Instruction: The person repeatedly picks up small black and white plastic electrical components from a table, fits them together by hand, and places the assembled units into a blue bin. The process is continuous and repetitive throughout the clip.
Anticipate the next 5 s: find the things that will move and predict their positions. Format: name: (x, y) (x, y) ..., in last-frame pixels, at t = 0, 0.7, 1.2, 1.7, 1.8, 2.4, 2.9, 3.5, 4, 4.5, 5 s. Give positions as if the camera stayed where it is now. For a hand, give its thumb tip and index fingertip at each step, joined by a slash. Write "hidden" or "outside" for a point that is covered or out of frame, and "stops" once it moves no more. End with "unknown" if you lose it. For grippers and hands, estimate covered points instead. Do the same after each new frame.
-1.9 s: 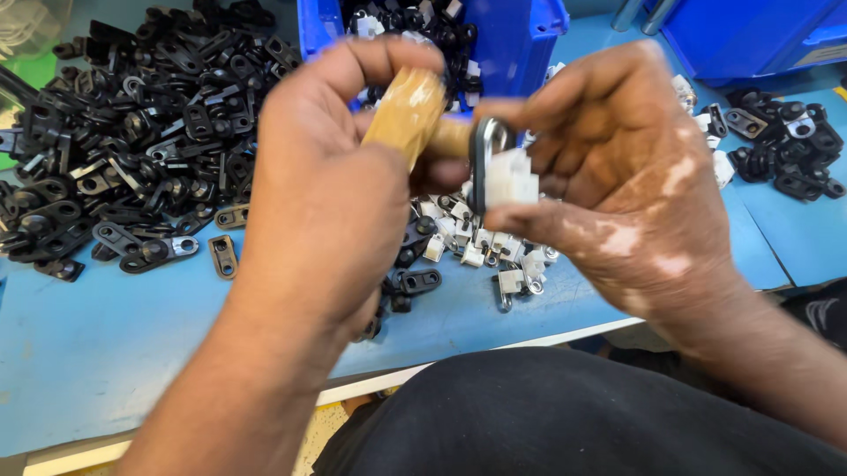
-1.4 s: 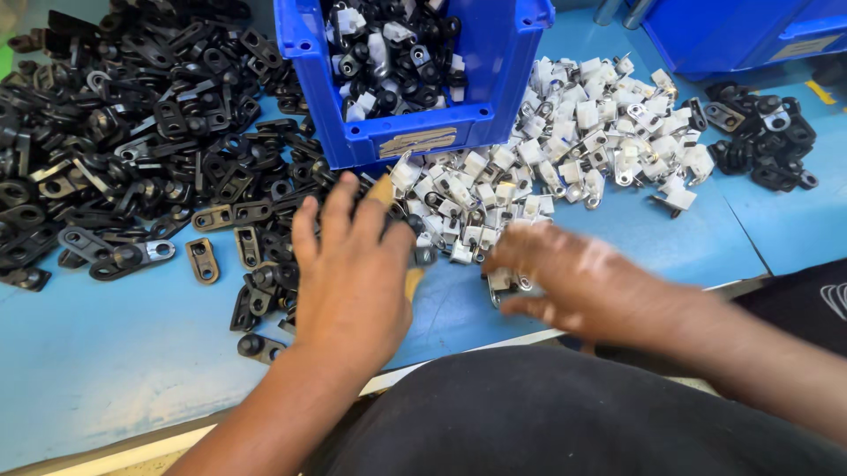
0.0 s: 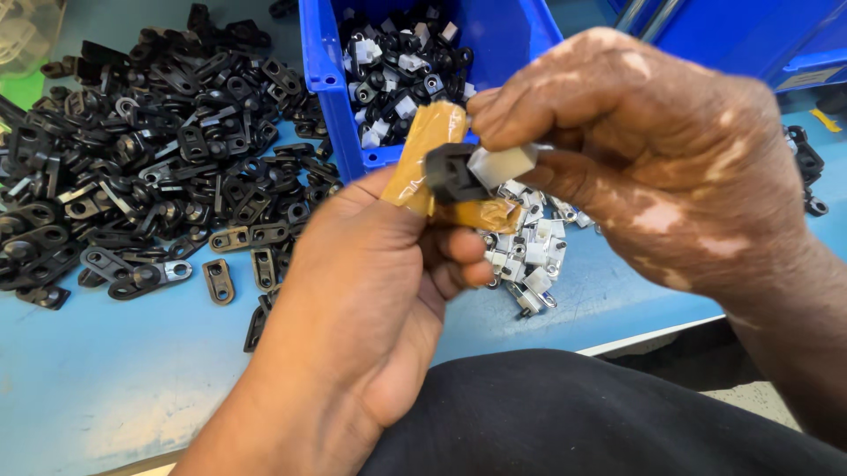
white connector with metal tab: (502, 164) (498, 137) (534, 81) (591, 94) (603, 60) (503, 131) (474, 226) (398, 348) (416, 331) hidden hidden
black oval plastic link: (453, 173) (463, 203) (474, 121) (501, 64) (507, 52) (488, 98) hidden hidden hidden hidden hidden
left hand: (434, 160)/(467, 186) (460, 134)/(445, 99) (436, 106)/(434, 46) (494, 56)/outside (487, 48)/outside (448, 101)/(447, 19) (440, 218)/(420, 161) (214, 329)/(212, 313) (325, 370)/(316, 349) (352, 376)/(383, 356) (363, 325)/(390, 294)
right hand: (507, 168)/(498, 123) (482, 179)/(530, 95) (510, 117)/(547, 84) (513, 73)/(533, 81) (524, 80)/(546, 82) (465, 189)/(536, 105) (446, 236)/(465, 190) (441, 330)/(442, 306) (427, 340)/(423, 330) (420, 280)/(421, 243) (437, 243)/(438, 230)

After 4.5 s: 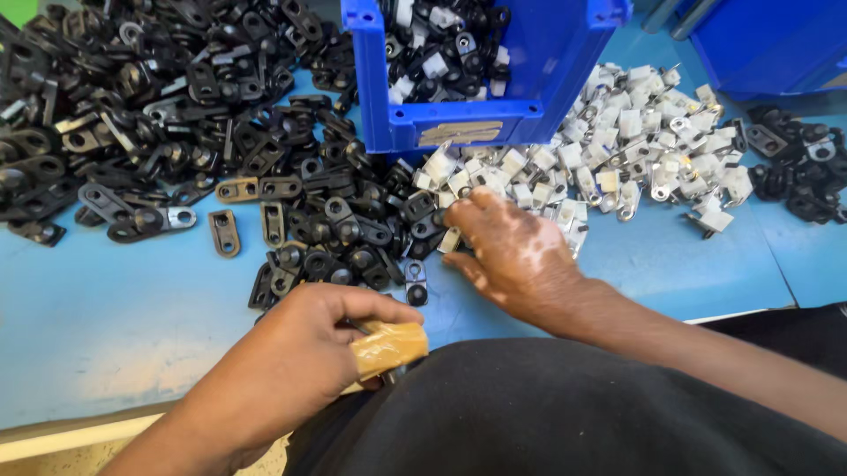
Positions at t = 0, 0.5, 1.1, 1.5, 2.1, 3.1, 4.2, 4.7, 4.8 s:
white connector with metal tab: hidden (482, 211) (531, 191) (572, 92) (595, 88) (672, 76) (713, 98) (633, 108) (647, 133)
black oval plastic link: hidden hidden (479, 180) (560, 152) (555, 150) (592, 166) hidden (600, 79) (642, 53)
left hand: (382, 358)/(415, 339) (406, 306)/(435, 275) (446, 183)/(492, 201) (519, 187)/(553, 86) (510, 130)/(530, 93) (594, 105)/(588, 57) (624, 72)/(574, 8) (549, 64)/(545, 18) (577, 100)/(560, 34)
right hand: (454, 260)/(458, 221) (486, 224)/(485, 209) (554, 217)/(545, 171) (569, 101)/(555, 88) (586, 104)/(607, 38) (645, 143)/(673, 67) (661, 90)/(656, 66) (649, 166)/(672, 92) (604, 188)/(664, 87)

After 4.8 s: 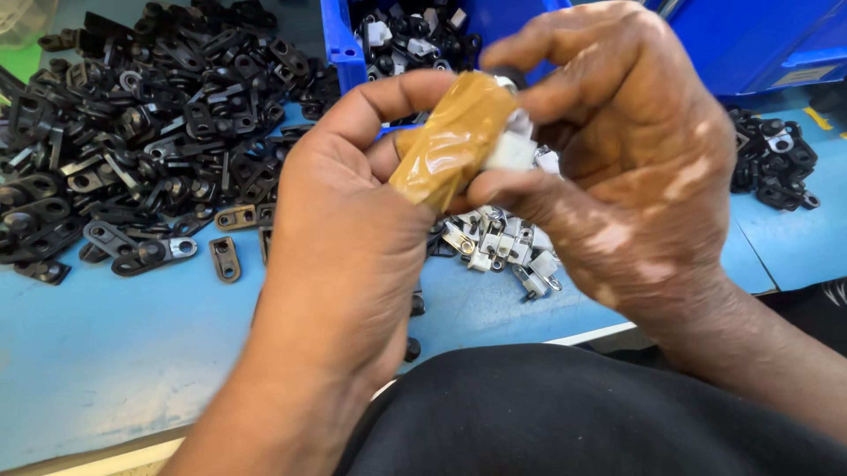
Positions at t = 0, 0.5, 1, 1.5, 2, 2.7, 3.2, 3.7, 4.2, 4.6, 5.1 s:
white connector with metal tab: (512, 145) (498, 156) (494, 138) hidden hidden hidden hidden hidden hidden hidden hidden
black oval plastic link: (504, 82) (478, 138) (479, 126) hidden hidden hidden hidden hidden hidden hidden hidden
white connector with metal tab: hidden hidden hidden hidden hidden hidden (504, 231) (489, 183) (507, 128) (541, 110) (582, 88)
black oval plastic link: hidden hidden hidden hidden hidden (368, 273) (420, 238) (463, 195) (481, 152) (503, 176) (512, 113)
left hand: (466, 122)/(451, 70) (437, 158)/(446, 127) (413, 313)/(406, 277) (466, 290)/(469, 258) (402, 278)/(385, 239) (360, 243)/(361, 219) (398, 243)/(426, 236) (436, 182)/(466, 194) (452, 175)/(456, 97) (470, 169)/(460, 134) (484, 101)/(471, 64)
right hand: (478, 192)/(526, 108) (493, 208)/(527, 141) (499, 173)/(520, 122) (506, 249)/(544, 210) (478, 299)/(475, 246) (476, 267)/(481, 229) (497, 244)/(500, 236) (499, 202)/(482, 170) (511, 162)/(521, 97) (527, 160)/(567, 98) (554, 125)/(570, 82)

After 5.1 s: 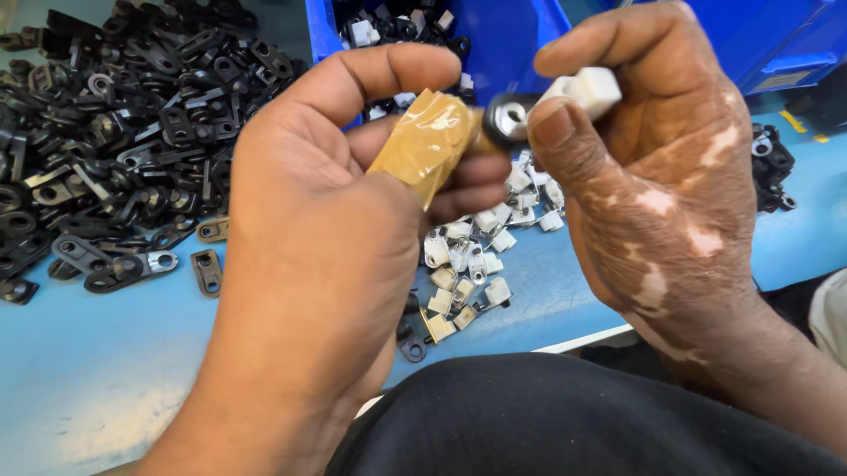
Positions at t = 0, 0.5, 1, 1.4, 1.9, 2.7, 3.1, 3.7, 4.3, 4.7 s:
white connector with metal tab: (584, 93) (489, 157) (490, 162) (475, 191) (443, 73) hidden hidden hidden hidden hidden
black oval plastic link: (511, 118) (460, 172) (482, 132) (462, 167) hidden hidden hidden hidden hidden hidden
white connector with metal tab: hidden hidden hidden hidden hidden (427, 214) (453, 162) (453, 100) (482, 130) (564, 95)
black oval plastic link: hidden hidden hidden hidden hidden (392, 231) (404, 194) (459, 184) (442, 190) (499, 148)
left hand: (482, 106)/(469, 66) (462, 97)/(447, 41) (432, 168)/(424, 114) (432, 178)/(415, 125) (398, 317)/(392, 289) (356, 211)/(392, 211) (380, 151)/(400, 161) (431, 124)/(416, 96) (433, 151)/(434, 109) (458, 140)/(459, 109)
right hand: (555, 131)/(570, 86) (476, 190)/(503, 135) (459, 213)/(516, 128) (450, 229)/(498, 177) (484, 154)/(523, 91) (437, 242)/(432, 205) (475, 197)/(465, 149) (461, 135)/(438, 89) (490, 170)/(511, 113) (532, 142)/(581, 90)

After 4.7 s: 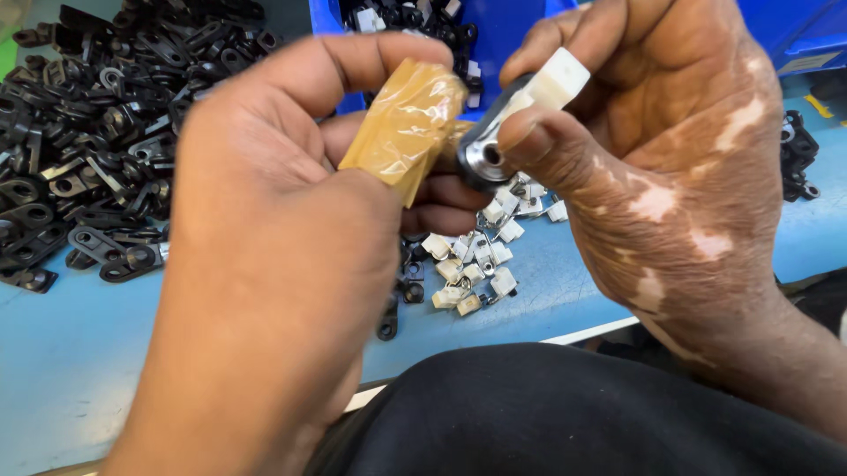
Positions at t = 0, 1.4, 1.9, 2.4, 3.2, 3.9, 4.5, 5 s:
white connector with metal tab: (553, 83) (538, 147) (561, 120) (464, 252) hidden hidden hidden hidden
black oval plastic link: (487, 140) hidden (569, 59) (443, 252) hidden hidden hidden hidden
white connector with metal tab: hidden hidden hidden hidden (423, 175) (457, 98) (478, 83) (516, 75)
black oval plastic link: hidden hidden hidden hidden (398, 206) (452, 143) (445, 117) (466, 157)
left hand: (446, 133)/(449, 100) (473, 119)/(460, 67) (524, 105)/(515, 38) (358, 214)/(355, 180) (360, 212)/(379, 200) (397, 152)/(402, 55) (416, 155)/(393, 39) (437, 143)/(433, 111)
right hand: (519, 133)/(572, 78) (500, 177)/(537, 111) (502, 210)/(582, 98) (454, 312)/(455, 246) (429, 197)/(435, 162) (456, 128)/(453, 100) (478, 130)/(489, 53) (488, 132)/(528, 69)

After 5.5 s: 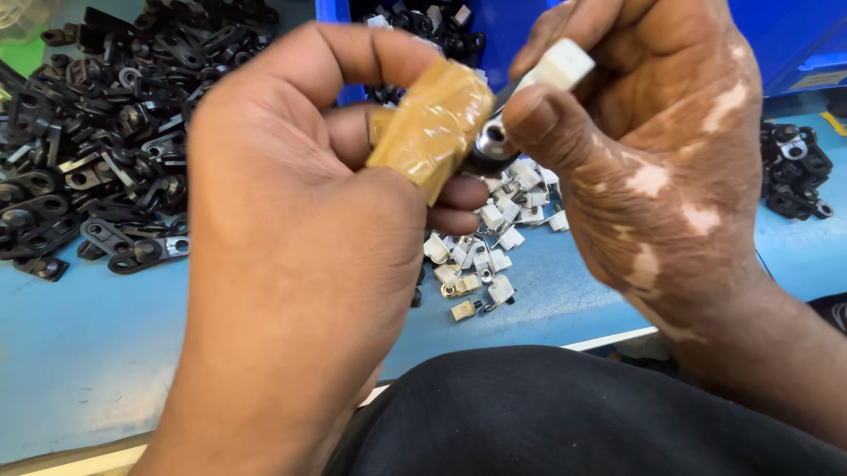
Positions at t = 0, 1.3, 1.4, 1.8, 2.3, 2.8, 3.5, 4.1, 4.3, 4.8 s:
white connector with metal tab: (557, 70) (511, 110) (517, 98) (503, 106) (480, 145) (475, 168) hidden hidden hidden hidden
black oval plastic link: (495, 135) (493, 70) (491, 69) (475, 87) (451, 136) (461, 132) hidden hidden hidden hidden
white connector with metal tab: hidden hidden hidden hidden hidden hidden hidden (476, 206) (472, 188) (466, 168)
black oval plastic link: hidden hidden hidden hidden hidden hidden hidden hidden (388, 210) (434, 197)
left hand: (467, 86)/(458, 70) (465, 54)/outside (450, 56)/outside (427, 154)/(436, 81) (374, 135)/(414, 132) (423, 202)/(444, 173) (388, 269)/(402, 228) (373, 248)/(368, 215) (377, 233)/(377, 197) (385, 172)/(432, 183)
right hand: (528, 119)/(564, 77) (476, 159)/(544, 79) (480, 165)/(555, 86) (478, 170)/(526, 109) (456, 196)/(479, 126) (454, 224)/(495, 149) (460, 303)/(432, 270) (477, 218)/(479, 201) (462, 195)/(471, 177) (480, 191)/(476, 138)

